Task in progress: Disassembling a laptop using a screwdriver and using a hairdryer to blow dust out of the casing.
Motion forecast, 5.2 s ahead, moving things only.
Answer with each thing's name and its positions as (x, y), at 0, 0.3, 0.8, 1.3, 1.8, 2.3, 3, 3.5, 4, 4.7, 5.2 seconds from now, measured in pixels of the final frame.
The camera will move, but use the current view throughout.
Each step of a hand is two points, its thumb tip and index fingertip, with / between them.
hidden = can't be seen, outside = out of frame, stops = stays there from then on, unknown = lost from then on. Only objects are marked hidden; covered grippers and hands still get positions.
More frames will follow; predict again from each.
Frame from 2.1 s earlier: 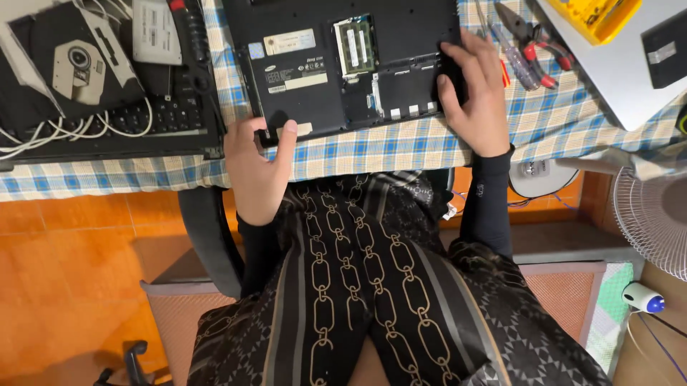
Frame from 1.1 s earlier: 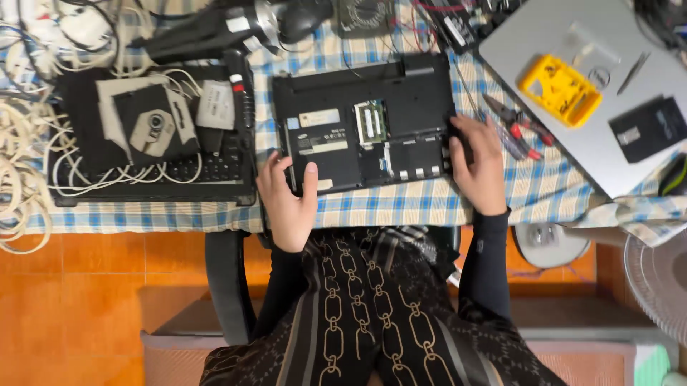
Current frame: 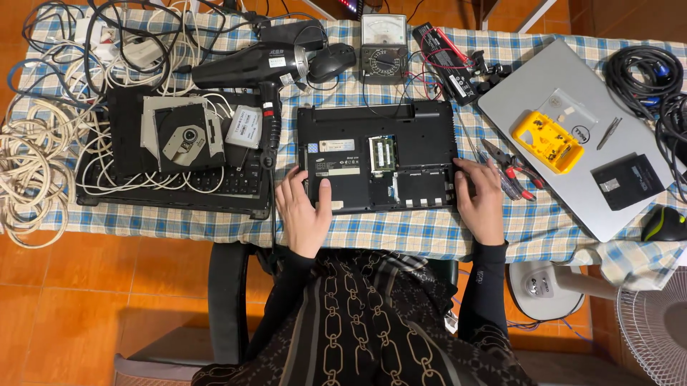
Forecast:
black laptop bottom casing: (376, 158) (376, 158) (376, 158) (378, 160) (377, 158) (398, 149) (561, 129) (484, 143) (397, 141) (357, 161) (391, 149)
left hand: (327, 183)/(307, 174) (326, 184)/(307, 174) (325, 183)/(306, 172) (326, 184)/(308, 176) (322, 188)/(311, 178) (373, 190)/(336, 144) (433, 244)/(423, 191) (376, 216)/(374, 174) (322, 199)/(339, 184) (303, 201)/(327, 176) (290, 222)/(327, 186)
right hand: (460, 173)/(456, 163) (460, 173)/(456, 163) (461, 176)/(457, 165) (461, 175)/(457, 164) (461, 174)/(457, 163) (422, 211)/(441, 168) (521, 166)/(543, 149) (474, 197)/(486, 162) (458, 197)/(449, 193) (412, 208)/(409, 200) (425, 208)/(409, 206)

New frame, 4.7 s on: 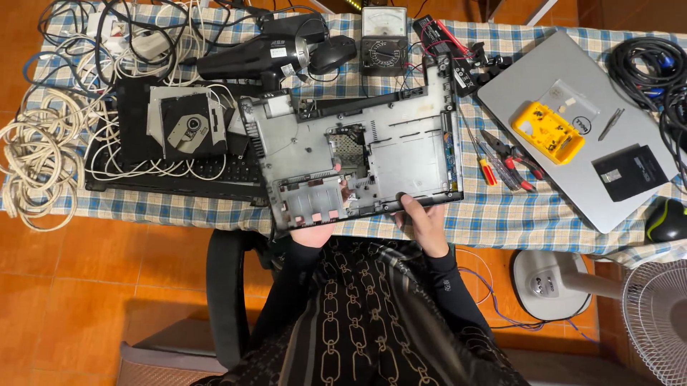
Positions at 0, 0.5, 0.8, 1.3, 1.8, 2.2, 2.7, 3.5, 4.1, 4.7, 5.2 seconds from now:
black laptop bottom casing: (354, 153) (387, 140) (365, 140) (353, 138) (355, 136) (354, 135) (355, 134) (359, 146) (364, 137) stops
left hand: (300, 190)/(324, 166) (286, 207)/(323, 173) (327, 193)/(335, 169) (324, 192)/(323, 164) (326, 190)/(325, 164) (326, 190)/(324, 162) (324, 189)/(326, 162) (325, 197)/(318, 172) (321, 195)/(320, 161) stops
right hand: (407, 198)/(405, 192) (420, 198)/(405, 197) (406, 196)/(391, 200) (394, 187)/(381, 203) (393, 186)/(382, 201) (394, 186)/(383, 199) (393, 185)/(382, 199) (392, 184)/(384, 188) (420, 188)/(406, 193) stops

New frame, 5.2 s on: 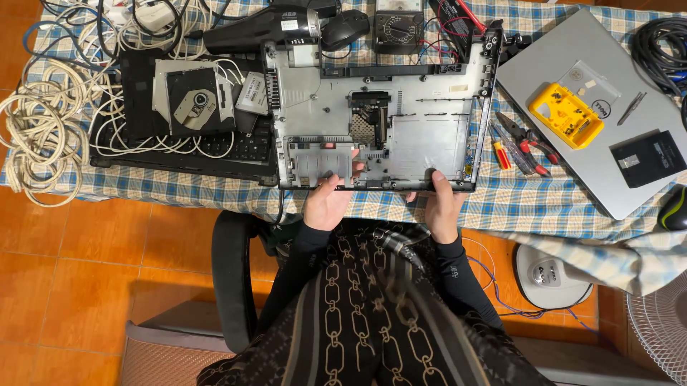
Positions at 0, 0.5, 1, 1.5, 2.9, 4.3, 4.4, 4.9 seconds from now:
black laptop bottom casing: (381, 120) (383, 119) (383, 119) (383, 119) (191, 80) (132, 112) (135, 113) (197, 128)
black hair dryer: (264, 29) (264, 29) (264, 29) (264, 29) (264, 29) (377, 44) (397, 86) (411, 166)
left hand: (333, 177)/(334, 144) (335, 176)/(335, 143) (335, 175)/(335, 143) (336, 175)/(336, 143) (213, 142)/(187, 104) (222, 135)/(217, 114) (232, 137)/(223, 128) (282, 149)/(274, 137)
right hand: (436, 174)/(424, 175) (437, 174)/(423, 179) (437, 175)/(424, 177) (437, 175)/(425, 175) (348, 147)/(340, 119) (371, 114)/(377, 91) (385, 139)/(392, 121) (402, 190)/(399, 195)

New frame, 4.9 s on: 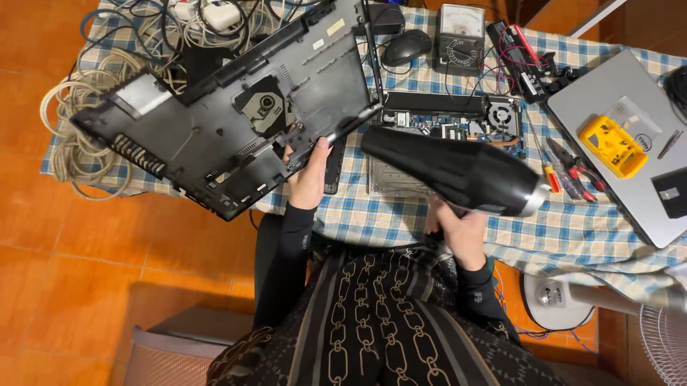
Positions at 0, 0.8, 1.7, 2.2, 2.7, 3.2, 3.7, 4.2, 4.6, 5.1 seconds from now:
black laptop bottom casing: (245, 113) (276, 108) (274, 107) (287, 118) (309, 126) (325, 130) (327, 130) (324, 129) (320, 127) (317, 123)
black hair dryer: (459, 174) (478, 177) (430, 201) (443, 186) (528, 157) (614, 151) (620, 153) (570, 157) (548, 156) (541, 164)
left hand: (321, 145)/(315, 133) (348, 158)/(347, 141) (348, 157)/(343, 144) (359, 161)/(358, 151) (374, 166)/(374, 150) (378, 176)/(382, 162) (378, 178)/(382, 163) (380, 176)/(383, 160) (380, 171)/(382, 160) (381, 169)/(381, 163)
right hand: (435, 199)/(431, 204) (428, 204)/(423, 205) (409, 224)/(406, 218) (415, 216)/(408, 200) (462, 184)/(458, 184) (511, 172)/(505, 180) (519, 174)/(513, 181) (493, 185)/(491, 186) (481, 186)/(478, 185) (469, 190)/(468, 190)

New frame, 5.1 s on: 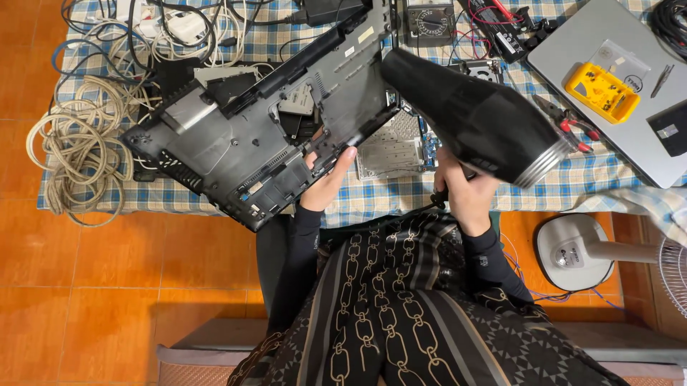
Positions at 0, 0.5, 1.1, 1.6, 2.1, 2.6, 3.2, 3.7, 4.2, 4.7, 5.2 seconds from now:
black laptop bottom casing: (277, 120) (275, 120) (275, 118) (274, 121) (264, 119) (258, 119) (260, 117) (267, 111) (275, 109) (278, 97) (273, 97)
black hair dryer: (481, 120) (474, 122) (482, 121) (454, 136) (462, 156) (466, 154) (480, 138) (442, 104) (375, 130) (350, 134) (355, 138)
left hand: (352, 154)/(352, 147) (351, 153)/(352, 148) (352, 153)/(351, 147) (352, 153)/(351, 145) (350, 156)/(344, 145) (346, 156)/(337, 152) (345, 156)/(334, 135) (348, 158)/(348, 146) (348, 146)/(340, 131) (350, 170)/(350, 156) (346, 168)/(349, 158)
right hand: (442, 156)/(442, 157) (441, 157)/(440, 160) (446, 155)/(446, 154) (432, 172)/(431, 178) (440, 188)/(440, 191) (443, 187)/(445, 191) (447, 170)/(448, 173) (409, 150)/(407, 150) (364, 173)/(367, 178) (347, 192)/(338, 180) (354, 189)/(351, 189)

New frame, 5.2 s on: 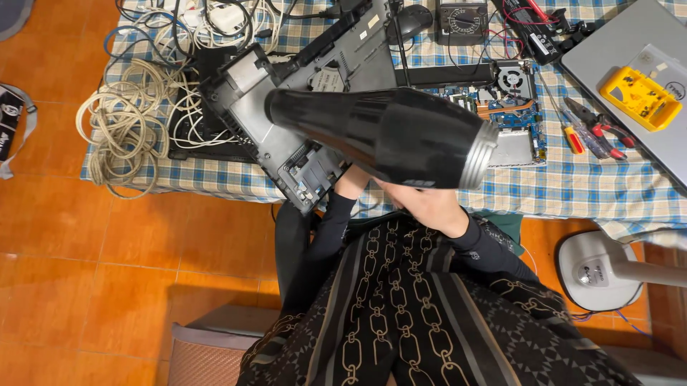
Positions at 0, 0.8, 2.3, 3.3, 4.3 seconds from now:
black laptop bottom casing: (308, 94) (317, 100) (320, 105) (323, 110) (319, 96)
black hair dryer: (389, 134) (409, 162) (459, 138) (476, 120) (424, 218)
left hand: (372, 169)/(376, 159) (377, 167)/(375, 153) (388, 142)/(390, 137) (391, 146)/(390, 137) (399, 167)/(392, 132)
right hand: (382, 183)/(380, 183) (397, 201)/(397, 202) (430, 174)/(429, 179) (441, 160)/(438, 160) (433, 226)/(433, 213)

